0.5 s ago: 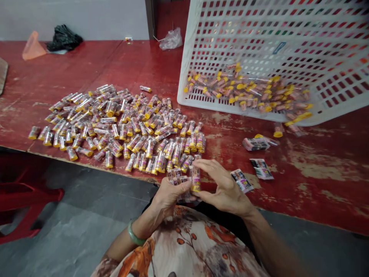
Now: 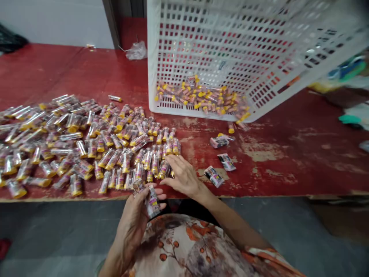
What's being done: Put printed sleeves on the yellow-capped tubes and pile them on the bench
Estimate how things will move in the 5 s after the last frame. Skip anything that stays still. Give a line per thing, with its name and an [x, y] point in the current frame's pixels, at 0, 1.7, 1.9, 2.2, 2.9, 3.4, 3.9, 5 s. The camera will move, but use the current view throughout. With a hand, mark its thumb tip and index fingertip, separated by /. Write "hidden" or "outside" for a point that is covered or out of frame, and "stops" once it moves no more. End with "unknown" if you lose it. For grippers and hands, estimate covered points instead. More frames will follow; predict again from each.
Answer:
yellow-capped tube: [231, 127] hidden [177, 199] [175, 202] [173, 201] [173, 194] [170, 193] [166, 169]
bunch of printed sleeves: [149, 199] [158, 223] [143, 209] [145, 196] [144, 198] [154, 197] [152, 197] [143, 186]
left hand: [153, 188]/[156, 185] [159, 217]/[150, 190] [140, 206]/[139, 189] [144, 190]/[144, 183] [164, 196]/[158, 185] [176, 201]/[171, 191] [175, 200]/[171, 190] [143, 175]/[153, 180]

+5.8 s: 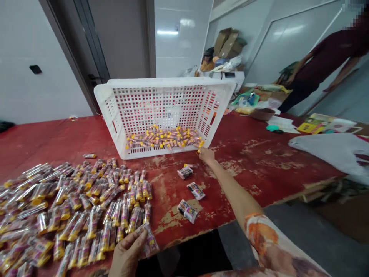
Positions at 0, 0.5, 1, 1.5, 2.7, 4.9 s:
yellow-capped tube: [201, 152] [182, 227] [151, 241] [139, 242] [143, 239] hidden
bunch of printed sleeves: [148, 241] [148, 225] [137, 226] hidden hidden hidden
left hand: [148, 232]/[146, 227] [146, 218]/[147, 225] [136, 222]/[140, 222] [135, 223]/[143, 226] [147, 235]/[152, 236] unknown
right hand: [195, 148]/[198, 144] [185, 225]/[188, 217] [161, 245]/[164, 237] [154, 254]/[149, 238] [160, 245]/[153, 248] [196, 169]/[191, 167]

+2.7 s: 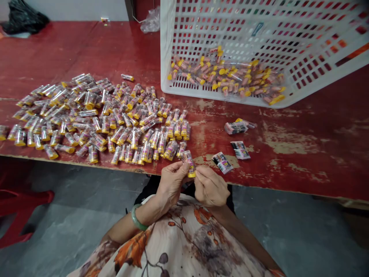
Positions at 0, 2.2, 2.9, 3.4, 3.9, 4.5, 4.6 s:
yellow-capped tube: [246, 123] [245, 120] [258, 122] [270, 123] [226, 163] [229, 163] [230, 163]
bunch of printed sleeves: [223, 162] [223, 162] [223, 162] [223, 162] [223, 162] [220, 155] [220, 155]
right hand: [197, 174]/[192, 174] [254, 123]/[248, 119] unknown

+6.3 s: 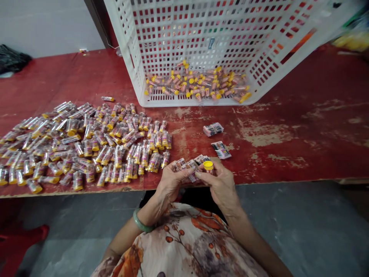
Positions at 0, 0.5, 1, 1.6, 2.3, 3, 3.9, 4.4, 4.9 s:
yellow-capped tube: [209, 167] [203, 172] [210, 180] [201, 180] [198, 181] [193, 179] [183, 174] [177, 174] [179, 182]
bunch of printed sleeves: [187, 166] [171, 167] [174, 168] [171, 170] [168, 169] [166, 168] [169, 176] [162, 173] [164, 178]
left hand: [196, 170]/[192, 164] [180, 164]/[175, 160] [176, 162]/[174, 162] [176, 164]/[172, 164] [170, 163]/[167, 162] [172, 163]/[171, 163] [189, 183]/[186, 172] [178, 177]/[180, 173] [182, 185]/[184, 176]
right hand: [196, 172]/[200, 168] [203, 177]/[199, 167] [209, 181]/[214, 168] [197, 182]/[210, 177] [195, 183]/[204, 179] [190, 185]/[196, 180] [194, 184]/[191, 179] [189, 188]/[189, 173] [178, 196]/[178, 167]

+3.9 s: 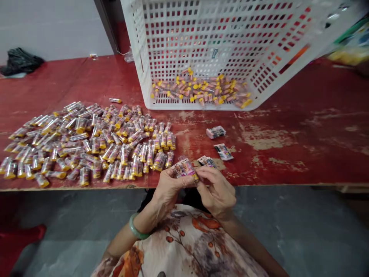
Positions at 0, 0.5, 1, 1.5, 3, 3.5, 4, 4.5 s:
yellow-capped tube: [190, 170] [184, 169] [186, 177] [179, 176] hidden hidden hidden hidden
yellow-capped tube: hidden hidden hidden hidden [218, 98] [209, 159] [205, 166] [194, 167]
bunch of printed sleeves: [178, 169] [173, 167] [176, 172] [169, 170] [175, 169] [174, 155] [181, 158] [178, 157]
left hand: [196, 178]/[192, 169] [185, 171]/[187, 170] [189, 179]/[190, 173] [176, 173]/[180, 171] [177, 165]/[175, 168] [173, 148]/[171, 149] [179, 152]/[177, 154] [177, 152]/[177, 157]
right hand: [199, 180]/[198, 174] [195, 183]/[196, 168] [184, 191]/[185, 163] [179, 186]/[177, 162] [216, 101]/[217, 101] [210, 162]/[210, 144] [199, 171]/[211, 161] [186, 172]/[199, 167]

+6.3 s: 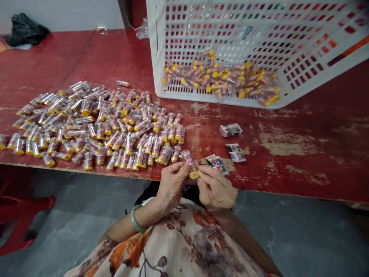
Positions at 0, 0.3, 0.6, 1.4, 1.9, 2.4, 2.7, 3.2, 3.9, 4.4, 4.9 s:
yellow-capped tube: [190, 165] [188, 165] [186, 166] [185, 171] [186, 174] [186, 174] [185, 176] [186, 176] [186, 175] [181, 170] [163, 158]
left hand: [191, 165]/[190, 173] [189, 164]/[190, 168] [187, 167]/[186, 176] [185, 170]/[193, 176] [187, 172]/[193, 179] [187, 173]/[194, 177] [186, 176]/[194, 177] [184, 174]/[193, 180] [188, 180]/[191, 175] [183, 173]/[186, 171] [166, 161]/[168, 157]
right hand: [200, 175]/[195, 172] [198, 175]/[193, 174] [196, 177]/[191, 179] [191, 182]/[194, 156] [192, 182]/[192, 159] [191, 183]/[192, 161] [190, 184]/[191, 163] [190, 185]/[190, 163] [190, 186]/[191, 164] [182, 185]/[187, 160] [199, 191]/[199, 181]

